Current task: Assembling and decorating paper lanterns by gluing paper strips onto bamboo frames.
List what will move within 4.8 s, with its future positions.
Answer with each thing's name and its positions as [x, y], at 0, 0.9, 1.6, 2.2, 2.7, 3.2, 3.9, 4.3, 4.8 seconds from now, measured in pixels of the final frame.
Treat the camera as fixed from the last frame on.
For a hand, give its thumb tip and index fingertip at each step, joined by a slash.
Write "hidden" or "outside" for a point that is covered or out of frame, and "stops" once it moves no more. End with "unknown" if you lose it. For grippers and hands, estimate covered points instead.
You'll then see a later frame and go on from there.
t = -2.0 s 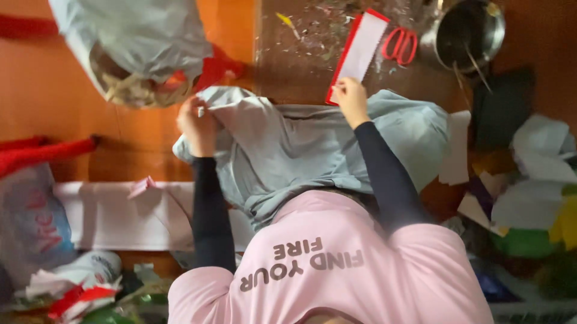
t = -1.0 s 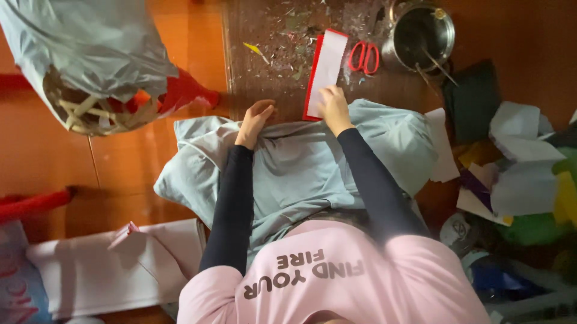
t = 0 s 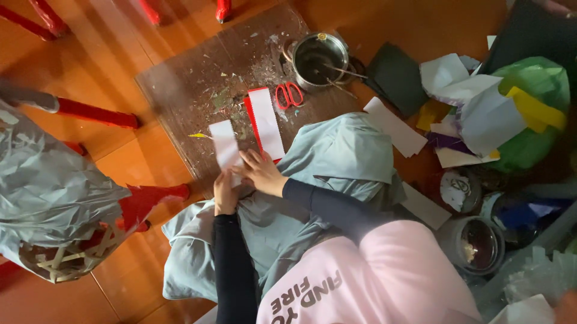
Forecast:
wooden glue brush: [341, 87] [329, 73] [306, 84] [307, 81] [307, 77] [289, 83] [222, 145] [233, 173] [257, 182]
left hand: [233, 169]/[241, 169] [227, 173]/[233, 173] [227, 176]/[231, 172] [232, 179]/[234, 173] [228, 174]/[231, 169] [239, 179]/[237, 172] [242, 177]/[244, 173] [242, 177]/[246, 176] [240, 173]/[248, 165]
right hand: [243, 180]/[231, 167] [336, 78]/[338, 79] [315, 103]/[311, 100] [320, 97]/[313, 101] [315, 101]/[318, 97] [309, 103]/[303, 106] [253, 148]/[242, 145] [272, 178]/[261, 174] [298, 194]/[286, 185]

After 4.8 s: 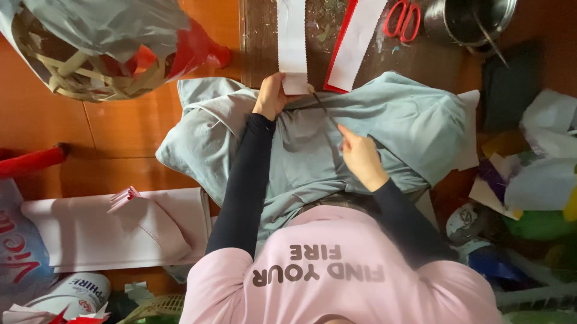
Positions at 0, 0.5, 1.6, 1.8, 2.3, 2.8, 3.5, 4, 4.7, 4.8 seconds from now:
red and white serrated paper strip: [292, 43] [289, 43] [293, 39] [291, 40] [284, 44] [300, 62] [337, 115] [254, 144] [88, 159] [90, 164]
wooden glue brush: [325, 111] [294, 20] outside outside [481, 32] stops
left hand: [284, 74]/[297, 71] [282, 74]/[293, 71] [288, 81]/[286, 75] [281, 72]/[282, 67] [267, 67]/[274, 64] [267, 64]/[275, 64] [279, 106]/[281, 85] [192, 149]/[186, 147] [54, 107]/[48, 82] [40, 98]/[45, 74]
right hand: [346, 142]/[339, 124] [308, 56]/[303, 37] [400, 18]/outside [453, 25]/[470, 8] [304, 199]/[295, 185] [298, 133]/[301, 125] [298, 106]/[305, 105] [298, 94]/[297, 82] [233, 56]/[226, 54] [226, 46]/[216, 45]

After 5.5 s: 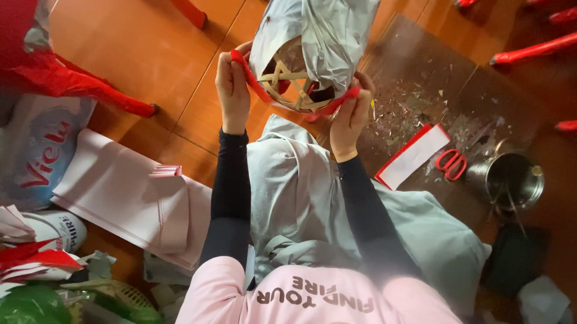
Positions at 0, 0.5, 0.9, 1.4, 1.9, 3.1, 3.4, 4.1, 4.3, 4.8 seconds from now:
red and white serrated paper strip: [290, 110] [320, 116] [324, 109] [318, 107] [328, 87] stops
red and white serrated paper strip: [413, 157] [413, 157] [413, 157] [413, 157] [413, 157] [421, 150] [372, 136] [363, 128] [362, 127] [346, 125]
wooden glue brush: [499, 200] [499, 200] [499, 200] [499, 200] [499, 200] [499, 200] [499, 200] [505, 179] [485, 172] [482, 169]
left hand: [237, 57]/[247, 55] [246, 52]/[256, 38] [241, 54]/[252, 42] [237, 84]/[242, 47] [212, 103]/[220, 93] [346, 143]/[351, 147] [344, 146]/[348, 154] [340, 145]/[343, 144] [340, 148]/[343, 130] [332, 148]/[343, 140]
right hand: [351, 92]/[347, 89] [347, 90]/[349, 75] [342, 87]/[351, 65] [336, 81]/[325, 91] [373, 125]/[372, 113] [398, 160]/[397, 160] [346, 166]/[353, 156] [476, 188]/[488, 178] [446, 186]/[460, 182] [443, 187]/[450, 181]

